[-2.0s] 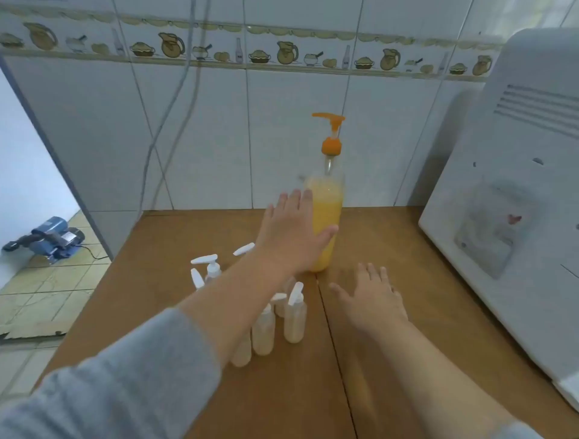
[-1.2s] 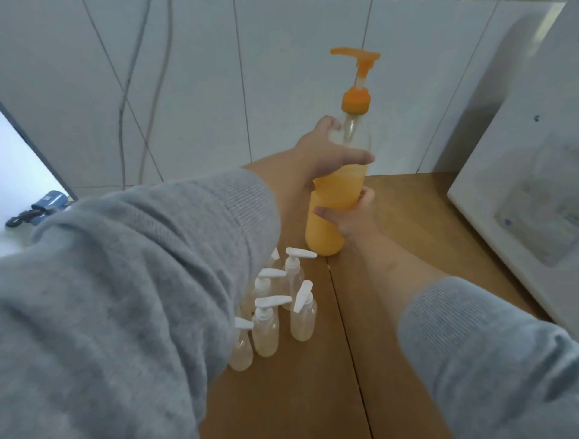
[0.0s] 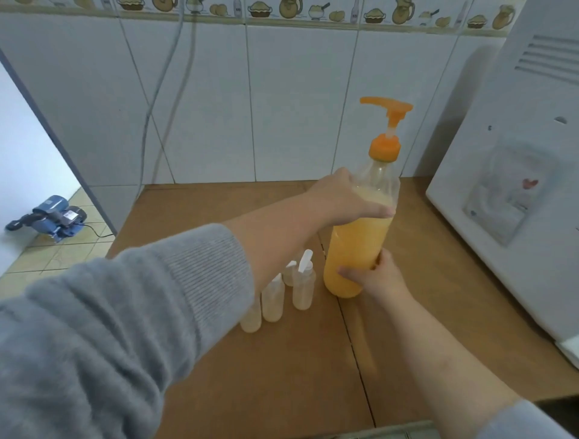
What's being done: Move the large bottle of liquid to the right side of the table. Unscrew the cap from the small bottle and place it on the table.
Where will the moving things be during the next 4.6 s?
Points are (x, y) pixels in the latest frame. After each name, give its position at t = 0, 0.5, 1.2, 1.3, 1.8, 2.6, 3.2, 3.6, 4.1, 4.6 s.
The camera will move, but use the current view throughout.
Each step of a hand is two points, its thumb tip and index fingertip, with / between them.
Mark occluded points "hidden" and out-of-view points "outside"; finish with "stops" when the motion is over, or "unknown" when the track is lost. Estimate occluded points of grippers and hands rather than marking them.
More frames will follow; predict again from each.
small clear bottle: (303, 289) (302, 290) (310, 265) (303, 266) (320, 275) (318, 298) (314, 301) stops
white pump cap: (306, 265) (306, 266) (320, 210) (316, 215) (337, 235) (439, 289) (372, 338) (370, 340) (368, 344) (365, 349)
small clear bottle: (272, 300) (272, 300) (272, 300) (272, 300) (272, 300) (272, 300) (272, 300) (272, 300) (291, 296) (314, 294)
white pump cap: (274, 274) (274, 274) (274, 274) (274, 274) (274, 274) (274, 274) (274, 274) (274, 274) (296, 274) (324, 253)
left hand: (395, 208)/(355, 181) (243, 256)/(242, 236) (330, 253)/(330, 234) (323, 256)/(326, 242) (340, 273)/(341, 245) (327, 297)/(331, 287) (309, 343)/(272, 306) (306, 323)/(266, 289) (309, 322)/(275, 288) (329, 312)/(329, 301)
right hand: (337, 266)/(368, 247) (302, 270)/(308, 247) (308, 218)/(308, 211) (322, 220)/(316, 199) (315, 251)/(338, 192) (434, 289)/(463, 266) (361, 335)/(378, 309) (280, 274)/(284, 247) (299, 260)/(288, 258) (336, 226)/(328, 199)

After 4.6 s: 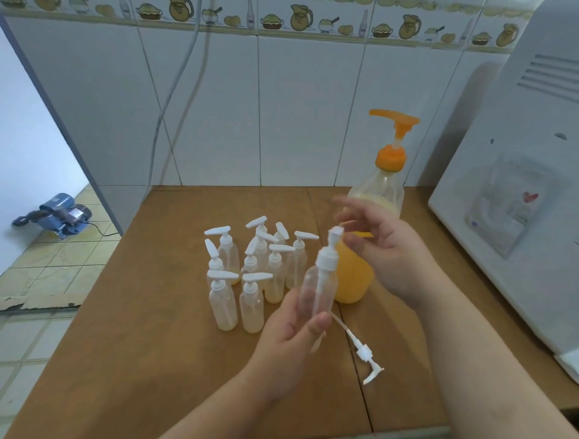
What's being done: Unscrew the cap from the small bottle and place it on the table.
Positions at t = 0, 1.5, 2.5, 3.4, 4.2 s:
small clear bottle: (317, 297) (306, 277) (297, 305) stops
white pump cap: (327, 257) (318, 231) (412, 308) (356, 330) (356, 330)
white pump cap: (251, 287) (251, 287) (251, 287) (254, 288) (263, 265)
left hand: (331, 314)/(331, 304) (324, 294)/(320, 279) (309, 310)/(291, 297) (269, 315)/(244, 300) (266, 317)/(265, 285)
right hand: (340, 232)/(333, 205) (320, 247)/(338, 206) (402, 312)/(417, 308) (286, 310)/(289, 291) (260, 272)/(258, 262)

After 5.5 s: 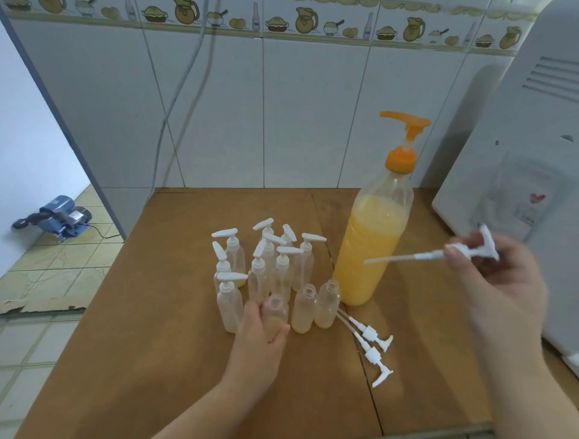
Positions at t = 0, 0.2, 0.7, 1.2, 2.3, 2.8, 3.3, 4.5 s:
white pump cap: (456, 252) (421, 314) (375, 330) (386, 310) stops
small clear bottle: (230, 309) (230, 309) (230, 309) (225, 309) (260, 294) (253, 293) (244, 328) (243, 332)
white pump cap: (226, 286) (226, 286) (226, 286) (219, 288) (275, 259) (364, 224) (412, 314) hidden
small clear bottle: (222, 281) (222, 281) (222, 281) (222, 281) (222, 281) (222, 281) (222, 281) (213, 251)
white pump cap: (223, 266) (223, 266) (223, 266) (223, 266) (223, 266) (223, 266) (223, 266) (220, 213)
left hand: (288, 321)/(275, 301) (288, 321)/(275, 303) (232, 336)/(210, 321) (240, 299)/(226, 297) (277, 297)/(281, 280) (266, 304)/(264, 290) (258, 331)/(248, 312) (228, 249)/(214, 227)
right hand: (447, 250)/(466, 235) (416, 311)/(433, 302) (355, 342)/(361, 323) (330, 303)/(328, 297) (281, 273)/(307, 219) (350, 231)/(360, 193) (399, 308)/(411, 304) (326, 233)/(331, 226)

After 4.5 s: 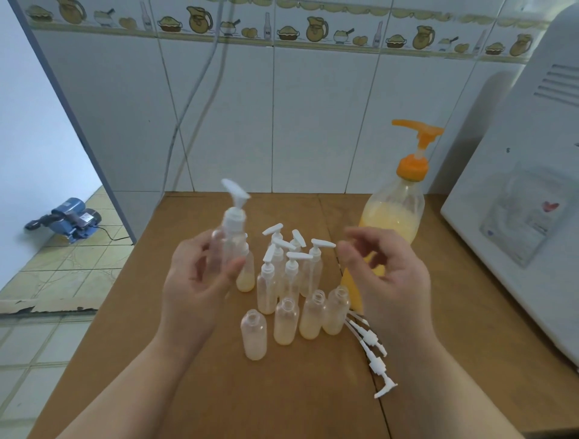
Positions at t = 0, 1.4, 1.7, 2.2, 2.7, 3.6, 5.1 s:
small clear bottle: (226, 256) (276, 277) (270, 286) (211, 272) (236, 311) stops
white pump cap: (233, 218) (303, 233) (323, 234) (467, 254) (388, 332) (386, 323) (386, 323)
small clear bottle: (245, 272) (245, 272) (245, 272) (245, 272) (245, 272) (213, 235) (239, 235)
white pump cap: (242, 246) (242, 246) (242, 246) (242, 246) (242, 246) (200, 212) (448, 196)
left hand: (241, 254)/(227, 232) (295, 285)/(286, 248) (302, 290)/(290, 256) (222, 273)/(212, 246) (239, 321)/(242, 294) (220, 228)/(215, 222) (256, 228)/(246, 212)
right hand: (338, 240)/(343, 233) (305, 241)/(337, 188) (315, 230)/(334, 181) (461, 241)/(480, 231) (383, 338)/(385, 331) (389, 289)/(398, 277) (447, 192)/(484, 170)

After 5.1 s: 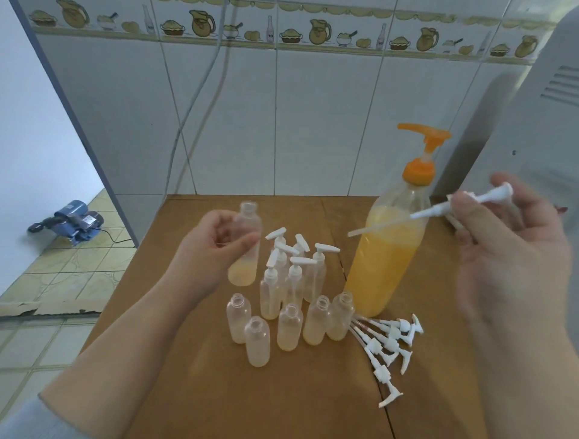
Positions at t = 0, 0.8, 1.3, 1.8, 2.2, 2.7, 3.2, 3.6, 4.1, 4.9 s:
small clear bottle: (244, 246) (237, 288) (235, 281) stops
white pump cap: (460, 203) (390, 346) (394, 352) (394, 352) (394, 352) (394, 352) (394, 352) (394, 352) hidden hidden
small clear bottle: (270, 297) (270, 297) (271, 298) (277, 259) (291, 285) (303, 311) (286, 261) (275, 286) (272, 303) hidden
white pump cap: (271, 273) (271, 273) (273, 274) (254, 219) (314, 233) (344, 249) (443, 213) (452, 322) (396, 348) (394, 345)
left hand: (260, 233)/(249, 217) (244, 269)/(233, 254) (283, 294)/(264, 286) (281, 242)/(279, 235) (316, 262)/(317, 268) (335, 278)/(334, 292) (308, 258)/(301, 238) (286, 269)/(279, 256) (268, 290)/(276, 284) (303, 273)/(285, 282)
right hand: (456, 198)/(495, 176) (378, 348)/(383, 341) (386, 335)/(385, 333) (365, 260)/(365, 248) (303, 235)/(318, 227) (318, 256)/(335, 203) (445, 202)/(466, 170) (437, 319)/(455, 319) (384, 353)/(393, 349) (383, 350)/(385, 339)

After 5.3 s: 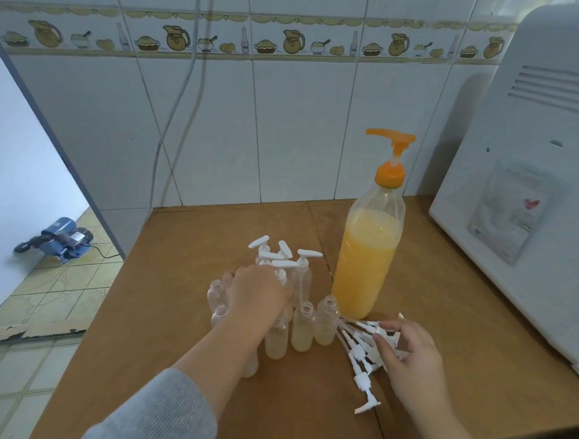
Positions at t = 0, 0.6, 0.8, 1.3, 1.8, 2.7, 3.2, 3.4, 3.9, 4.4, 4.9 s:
small clear bottle: (282, 299) (299, 247) (301, 259) (298, 250) (285, 254) (291, 305) (287, 304) (287, 304) (287, 304) (287, 304) hidden
white pump cap: (280, 274) (302, 199) (317, 215) (321, 201) (428, 178) (391, 341) (384, 339) (379, 348) (376, 350) (370, 353) (370, 353)
small clear bottle: (266, 279) (266, 279) (266, 279) (266, 279) (266, 279) (266, 279) (266, 279) (266, 279) (259, 274) (245, 217) (276, 282)
white pump cap: (265, 263) (265, 263) (265, 263) (265, 263) (265, 263) (265, 263) (265, 263) (265, 263) (252, 258) (206, 176) (305, 220)
left hand: (288, 276)/(270, 281) (318, 223)/(297, 215) (323, 244)/(312, 223) (303, 227)/(314, 216) (302, 247)/(296, 220) (288, 288)/(293, 285) (252, 262)/(249, 267) (274, 269)/(262, 271) (261, 269)/(250, 273) (223, 185)/(242, 194) (297, 238)/(309, 265)
right hand: (374, 337)/(378, 327) (310, 213)/(309, 192) (307, 216)/(310, 211) (327, 209)/(361, 160) (419, 176)/(441, 157) (380, 341)/(393, 339) (373, 346)/(378, 337) (363, 353)/(368, 338) (357, 356)/(359, 343) (366, 243)/(371, 227) (302, 221)/(304, 214)

